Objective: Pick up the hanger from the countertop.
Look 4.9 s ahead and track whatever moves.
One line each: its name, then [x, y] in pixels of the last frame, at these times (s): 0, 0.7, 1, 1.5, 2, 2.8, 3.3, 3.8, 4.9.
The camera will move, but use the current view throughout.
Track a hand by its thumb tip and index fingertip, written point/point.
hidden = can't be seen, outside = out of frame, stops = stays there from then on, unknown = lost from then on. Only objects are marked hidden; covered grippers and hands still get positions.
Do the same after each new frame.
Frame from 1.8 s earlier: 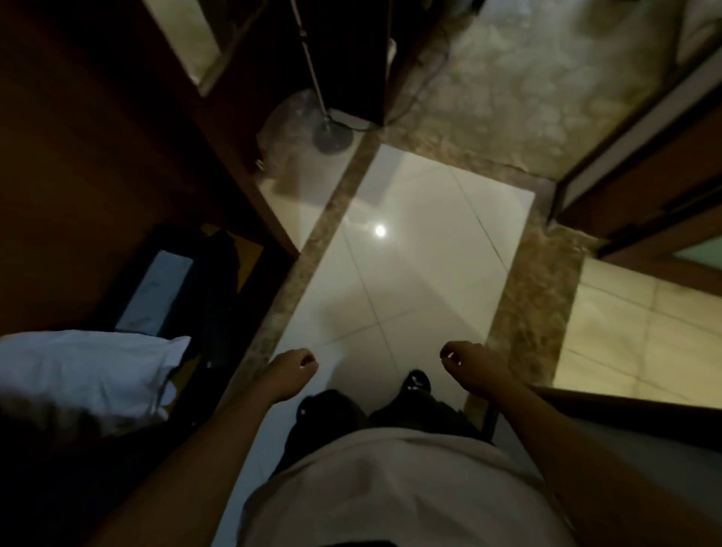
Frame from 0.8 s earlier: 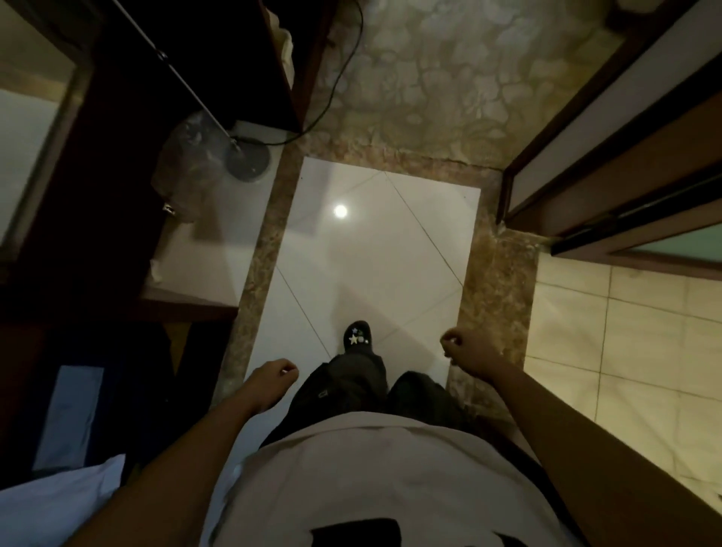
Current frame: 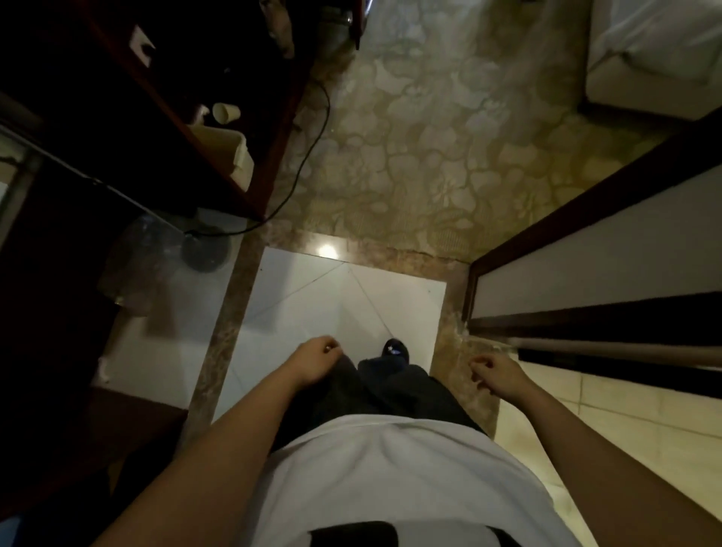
left hand: [338, 347]/[340, 348] [260, 220]/[264, 227] [286, 134]/[289, 147] outside outside outside outside outside unknown
right hand: [477, 367]/[473, 372] [377, 134]/[375, 145] [408, 96]/[409, 106] outside outside outside outside outside outside

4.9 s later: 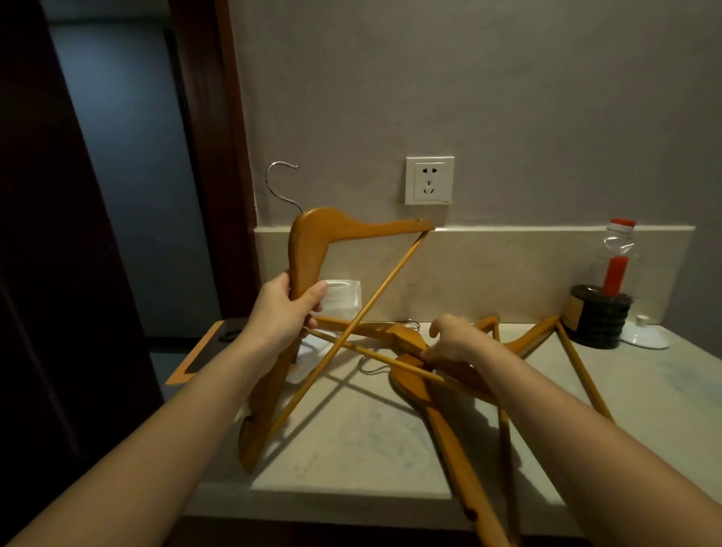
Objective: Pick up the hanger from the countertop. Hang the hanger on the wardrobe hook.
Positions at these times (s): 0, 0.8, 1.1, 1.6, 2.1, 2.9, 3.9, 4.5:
wooden hanger with metal hook: [314, 231] [299, 235] [306, 225] [275, 224] hidden hidden hidden hidden
wooden hanger with metal hook: [404, 338] [414, 285] [447, 268] [501, 232] [324, 362] outside outside outside
left hand: [322, 277]/[321, 282] [307, 284]/[311, 290] [321, 280]/[326, 288] [319, 309]/[327, 327] unknown
right hand: [422, 354]/[428, 338] [432, 333]/[437, 335] [450, 325]/[452, 342] [542, 301]/[519, 320] outside unknown

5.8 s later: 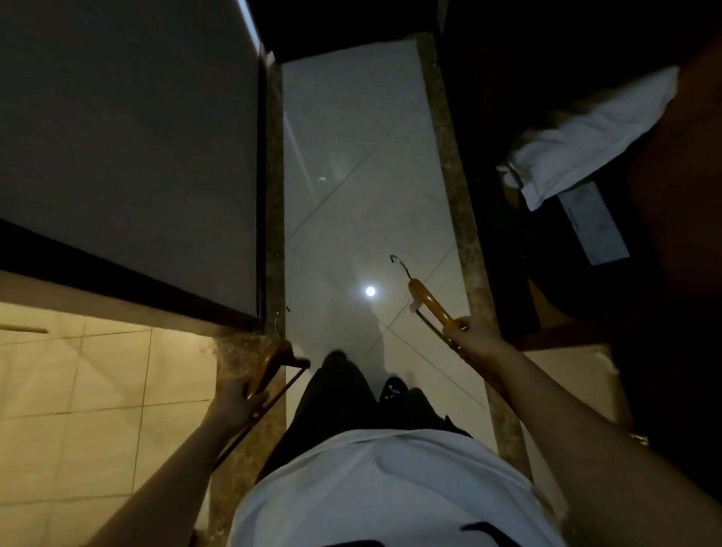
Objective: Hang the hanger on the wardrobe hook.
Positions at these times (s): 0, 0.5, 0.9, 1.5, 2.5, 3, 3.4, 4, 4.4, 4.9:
wooden hanger with metal hook: [279, 356] [328, 202] [370, 140] [453, 53] outside outside hidden hidden hidden hidden
wooden hanger with metal hook: [420, 294] [455, 232] [484, 198] [544, 77] outside outside hidden hidden hidden hidden
left hand: [265, 390]/[262, 388] [310, 225]/[310, 227] [350, 152]/[346, 154] [429, 60]/[422, 57] outside outside unknown
right hand: [445, 327]/[444, 329] [465, 267]/[468, 274] [489, 231]/[493, 240] [547, 111]/[551, 122] outside outside unknown

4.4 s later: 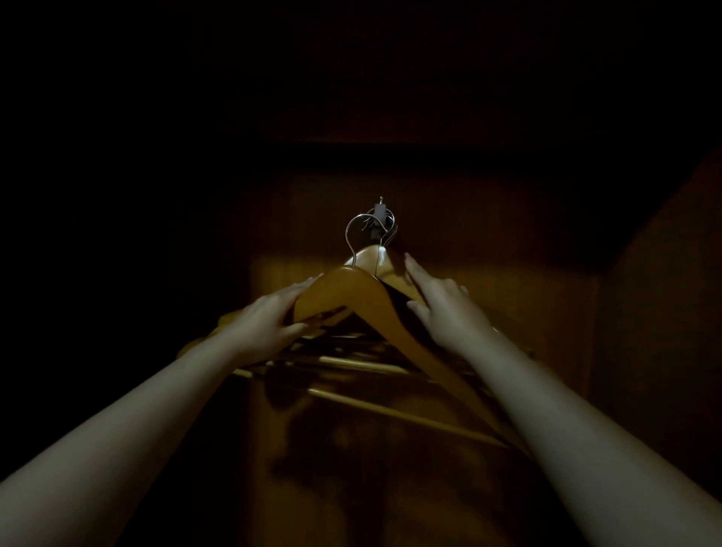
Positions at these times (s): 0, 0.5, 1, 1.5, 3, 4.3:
wooden hanger with metal hook: [350, 288] [361, 309] [350, 340] outside outside [420, 455]
wooden hanger with metal hook: [378, 261] [380, 267] [368, 279] stops
left hand: [317, 324]/[320, 273] [320, 338]/[321, 282] [306, 374]/[306, 327] outside outside [329, 510]/[351, 430]
right hand: [409, 300]/[406, 246] [409, 310]/[411, 259] [400, 341]/[402, 306] outside outside outside/[447, 416]

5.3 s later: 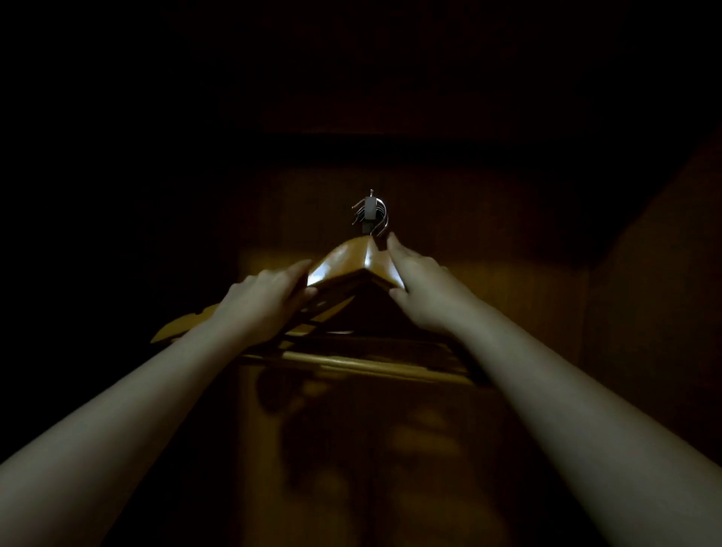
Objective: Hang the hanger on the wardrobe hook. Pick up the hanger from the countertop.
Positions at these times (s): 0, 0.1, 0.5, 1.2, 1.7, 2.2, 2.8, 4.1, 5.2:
wooden hanger with metal hook: [363, 256] [360, 261] [368, 268] [367, 273] [367, 273] hidden hidden hidden hidden
left hand: [314, 282]/[313, 248] [312, 289]/[312, 257] [321, 302]/[316, 279] [346, 339]/[325, 285] outside/[344, 502] outside unknown
right hand: [390, 288]/[387, 227] [388, 294]/[383, 234] [389, 300]/[401, 241] [384, 323]/[393, 266] outside/[359, 488] outside unknown

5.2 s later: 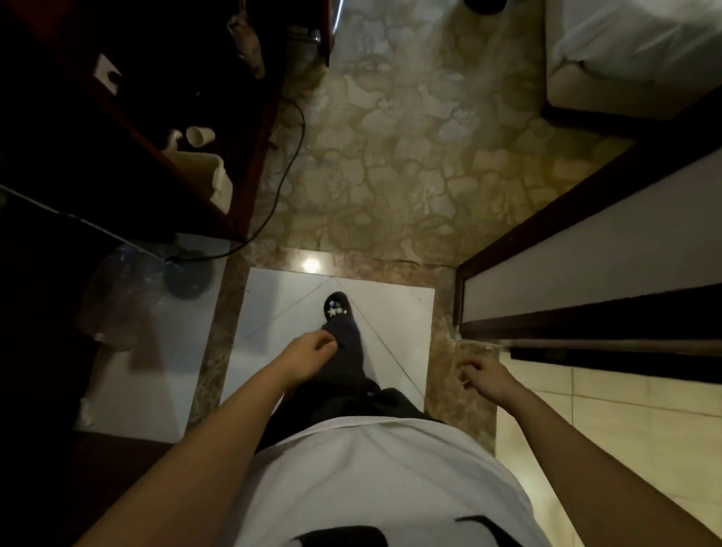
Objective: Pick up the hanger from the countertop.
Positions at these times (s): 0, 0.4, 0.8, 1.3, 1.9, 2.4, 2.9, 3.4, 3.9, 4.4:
left hand: [332, 342]/[335, 344] [263, 279]/[264, 289] [313, 171]/[313, 184] [383, 69]/[383, 84] outside/[279, 2] outside outside outside outside outside
right hand: [466, 370]/[458, 368] [385, 232]/[377, 237] [426, 154]/[421, 166] [462, 57]/[462, 73] outside outside outside outside outside outside

